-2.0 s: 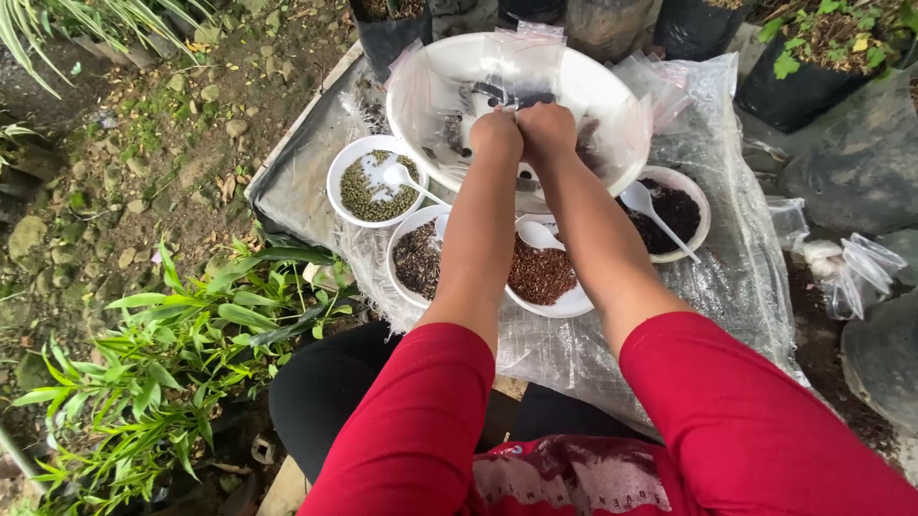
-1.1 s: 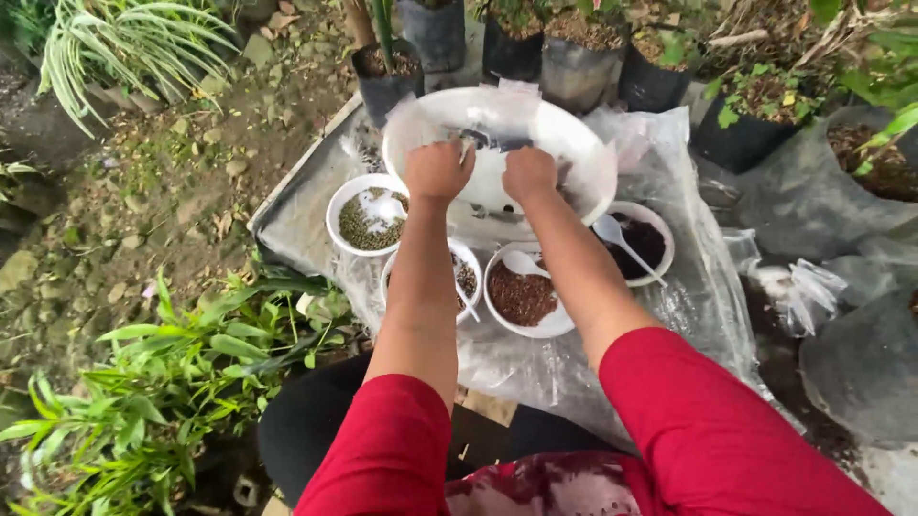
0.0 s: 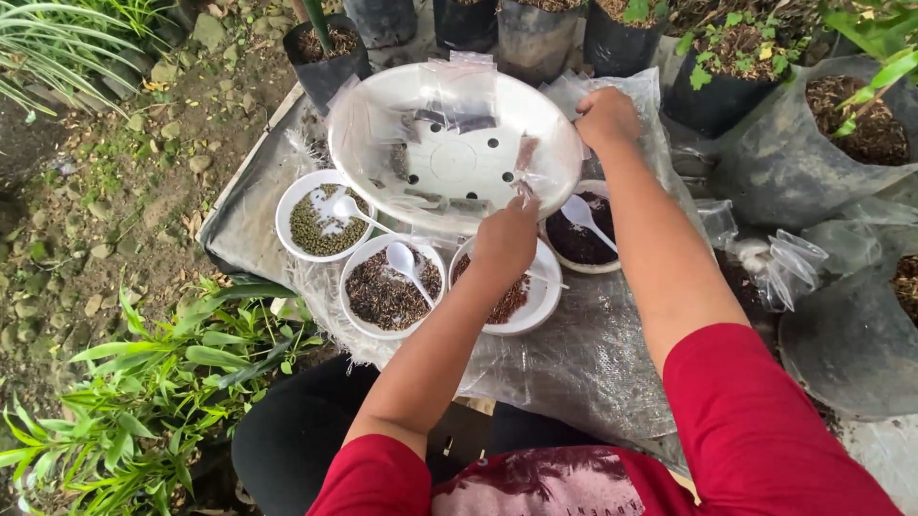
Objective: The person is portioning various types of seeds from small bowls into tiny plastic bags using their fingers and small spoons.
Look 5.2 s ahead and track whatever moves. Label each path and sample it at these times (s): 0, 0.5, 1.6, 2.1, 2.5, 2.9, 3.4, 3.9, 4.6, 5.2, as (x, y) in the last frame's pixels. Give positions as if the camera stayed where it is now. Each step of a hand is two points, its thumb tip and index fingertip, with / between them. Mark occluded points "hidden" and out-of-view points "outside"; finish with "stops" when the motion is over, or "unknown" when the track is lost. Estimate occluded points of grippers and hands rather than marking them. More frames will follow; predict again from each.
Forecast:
stack of empty clear zip bags: (577, 100) (578, 103) (573, 95) (541, 75) (389, 232) (388, 243) (395, 241) (388, 234) (402, 231) (408, 229)
white plastic spoon: (357, 214) (357, 214) (357, 214) (357, 214) (357, 214) (357, 214) (375, 228) (365, 235) (319, 240) (322, 239)
left hand: (513, 234)/(534, 198) (508, 234)/(534, 207) (514, 231)/(534, 203) (531, 220)/(541, 183) (427, 278)/(433, 254) (394, 252)/(400, 234) (369, 243)/(366, 229) (358, 238)/(352, 237) (383, 219)/(383, 215) (397, 192)/(385, 190)
right hand: (586, 123)/(576, 109) (594, 96)/(584, 99) (582, 131)/(602, 105) (536, 62)/(565, 27) (416, 236)/(410, 210) (414, 247)/(408, 242) (427, 242)/(428, 246) (428, 232)/(431, 245) (428, 224)/(433, 234) (435, 223)/(442, 232)

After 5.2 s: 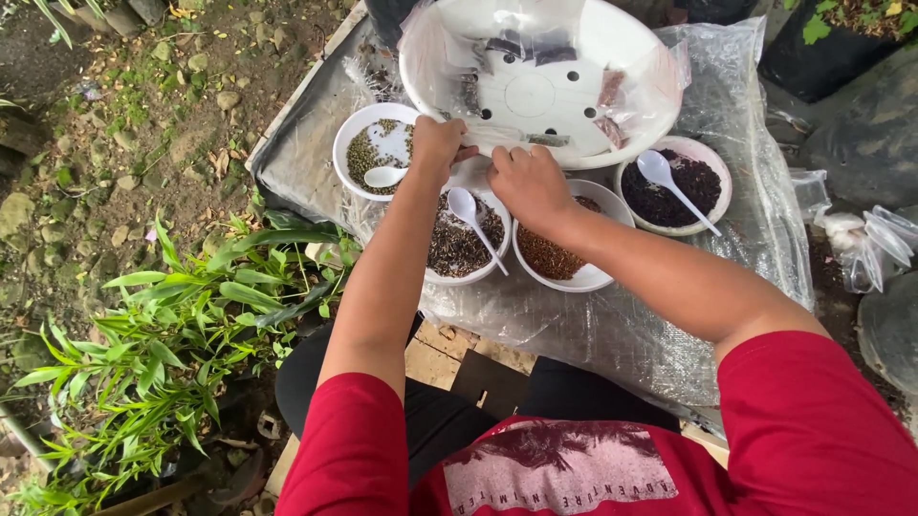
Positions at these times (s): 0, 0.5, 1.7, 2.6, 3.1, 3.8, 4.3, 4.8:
large white plastic basin with drain holes: (539, 82) (552, 64) stops
stack of empty clear zip bags: (475, 169) (484, 152) (502, 154) (503, 149) (501, 150) (510, 154) stops
left hand: (463, 130)/(447, 129) (475, 110)/(457, 106) (466, 153)/(471, 156) (499, 171)/(503, 140) (505, 161)/(476, 121) (488, 189)/(483, 185) (497, 187)/(493, 187) (490, 187)/(490, 189)
right hand: (504, 165)/(511, 175) (520, 144)/(518, 160) (522, 179)/(528, 183) (532, 165)/(537, 173) (528, 150)/(515, 143) (510, 181)/(501, 171) (503, 195)/(497, 180) (498, 197)/(494, 185)

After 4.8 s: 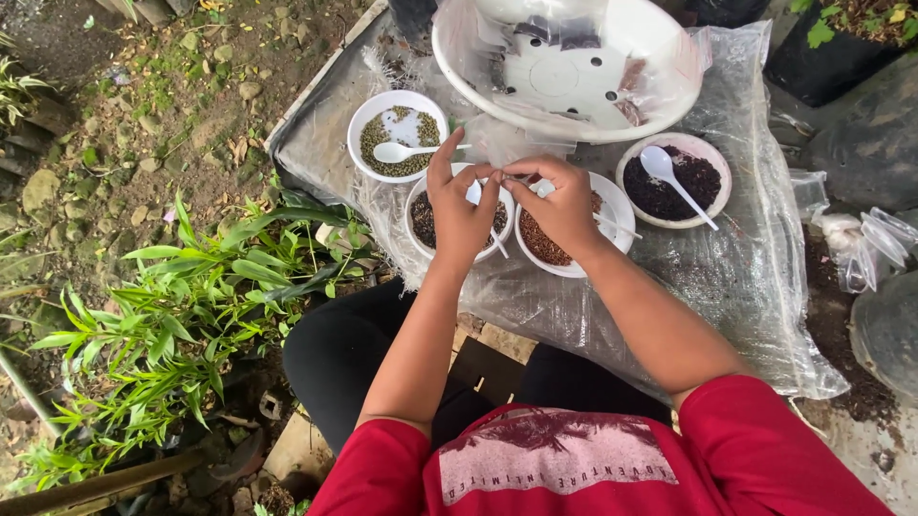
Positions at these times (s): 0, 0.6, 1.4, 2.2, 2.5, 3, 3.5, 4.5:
small clear zip bag for mixed seeds: (496, 175) (503, 178) (508, 175) (499, 193) (487, 204) (423, 188) (413, 189) (410, 190)
bluish-white plastic spoon: (488, 224) (488, 224) (488, 224) (488, 224) (488, 224) (472, 202) (490, 226) (476, 184)
left hand: (497, 172)/(497, 173) (509, 173)/(501, 177) (502, 193)/(493, 201) (525, 222)/(508, 155) (516, 227)/(498, 169) (432, 196)/(418, 150) (415, 197)/(411, 155) (417, 201)/(408, 160)
right hand: (504, 181)/(500, 168) (515, 180)/(509, 163) (528, 174)/(518, 183) (511, 207)/(500, 182) (502, 198)/(493, 182) (486, 225)/(487, 204) (521, 230)/(512, 226) (490, 191)/(487, 192)

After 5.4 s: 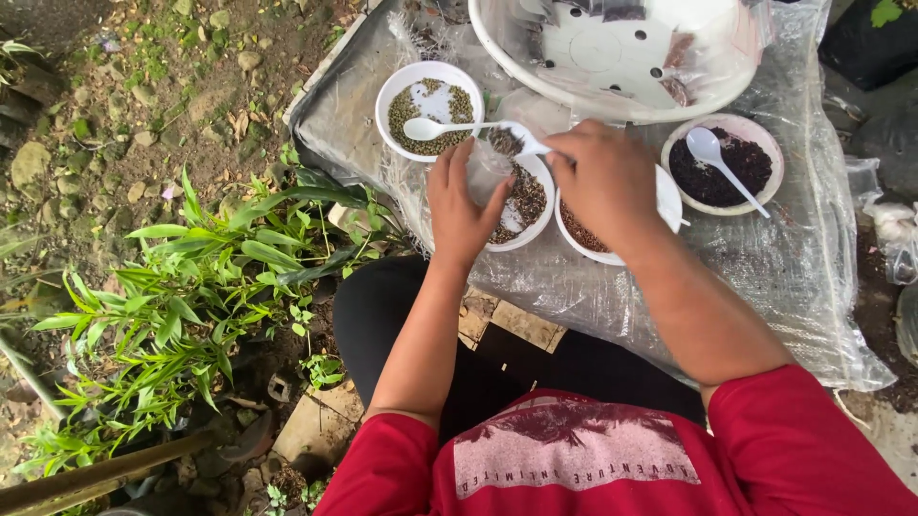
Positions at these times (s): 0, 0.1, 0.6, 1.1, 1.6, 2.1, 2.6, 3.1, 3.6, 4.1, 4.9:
small clear zip bag for mixed seeds: (489, 169) (491, 169) (463, 163) (499, 154) (506, 155) (502, 153) (506, 154) (512, 168) (523, 187) (606, 48) (522, 28)
bluish-white plastic spoon: (526, 142) (521, 154) (510, 181) stops
left hand: (509, 181)/(471, 140) (513, 174)/(472, 135) (463, 163)/(446, 129) (514, 192)/(457, 130) (496, 183)/(492, 174) (498, 181)/(491, 162) (503, 186)/(494, 166) (505, 184)/(504, 171) (510, 205)/(515, 171) (464, 190)/(466, 159) (472, 203)/(477, 180)
right hand: (558, 159)/(541, 151) (547, 168)/(535, 157) (526, 189)/(515, 171) (508, 163)/(506, 163) (512, 181)/(513, 167) (513, 173)/(511, 173) (511, 178)/(510, 173) (506, 185)/(510, 172) (522, 182)/(508, 173) (614, 35)/(608, 42) (522, 5)/(533, 14)

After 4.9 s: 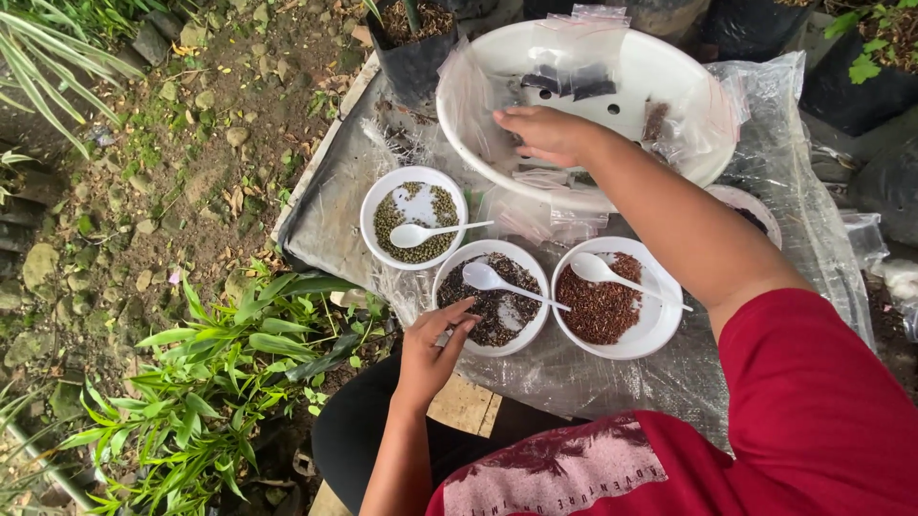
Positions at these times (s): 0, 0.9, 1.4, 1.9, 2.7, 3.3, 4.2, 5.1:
small clear zip bag for mixed seeds: (496, 132) (482, 116) stops
small clear zip bag for green beans: hidden hidden hidden (508, 214) (507, 243) (493, 240) (502, 240) (391, 276)
left hand: (470, 326)/(473, 301) (481, 316)/(488, 293) (515, 259)/(507, 236) (512, 257)/(500, 233) (532, 267)/(493, 215) (471, 249)/(449, 208) (524, 276)/(492, 221) (422, 277)/(368, 247)
right hand: (493, 117)/(506, 111) (497, 164)/(491, 141) (530, 235)/(524, 220) (529, 227)/(525, 215) (520, 247)/(508, 238) (537, 243)/(518, 240) (527, 253)/(508, 225) (441, 227)/(432, 224)

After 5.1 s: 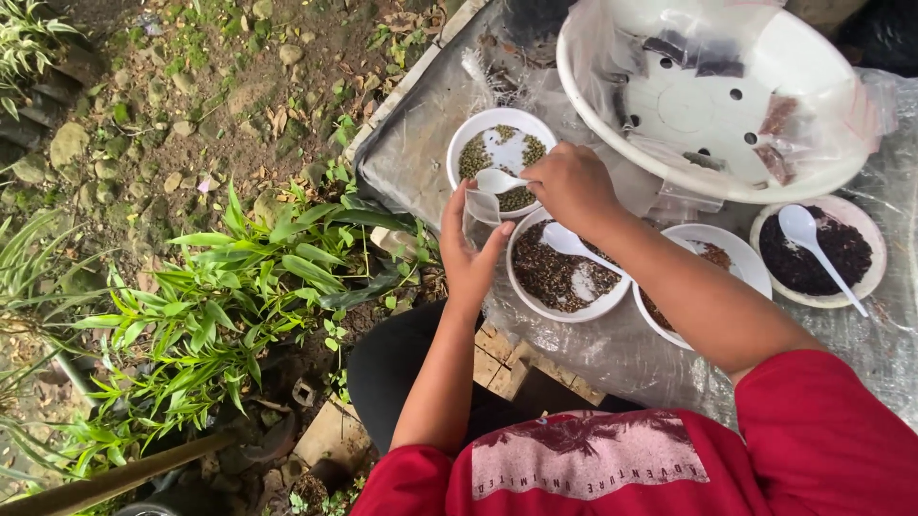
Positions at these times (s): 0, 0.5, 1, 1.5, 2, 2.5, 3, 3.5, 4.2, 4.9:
small clear zip bag for green beans: (480, 216) (470, 217) (478, 215) (504, 177) (501, 177) (500, 167) (513, 154) (519, 150) (532, 176) (537, 187)
white plastic spoon: (514, 182) (514, 133) (529, 182) (550, 149) (542, 156) (526, 159) stops
left hand: (513, 225)/(464, 181) (502, 225)/(453, 185) (510, 222)/(458, 180) (535, 194)/(485, 152) (529, 180)/(472, 142) (525, 178)/(467, 137) (523, 189)/(508, 163) (520, 186)/(507, 158) (530, 184)/(531, 182) (529, 189)/(526, 190)
right hand: (533, 180)/(523, 175) (525, 134)/(518, 129) (541, 182)/(534, 178) (578, 151)/(567, 141) (567, 164)/(561, 151) (521, 177)/(515, 184) (531, 184)/(528, 165) (531, 182)/(533, 166) (528, 179)/(529, 165) (547, 189)/(543, 181)

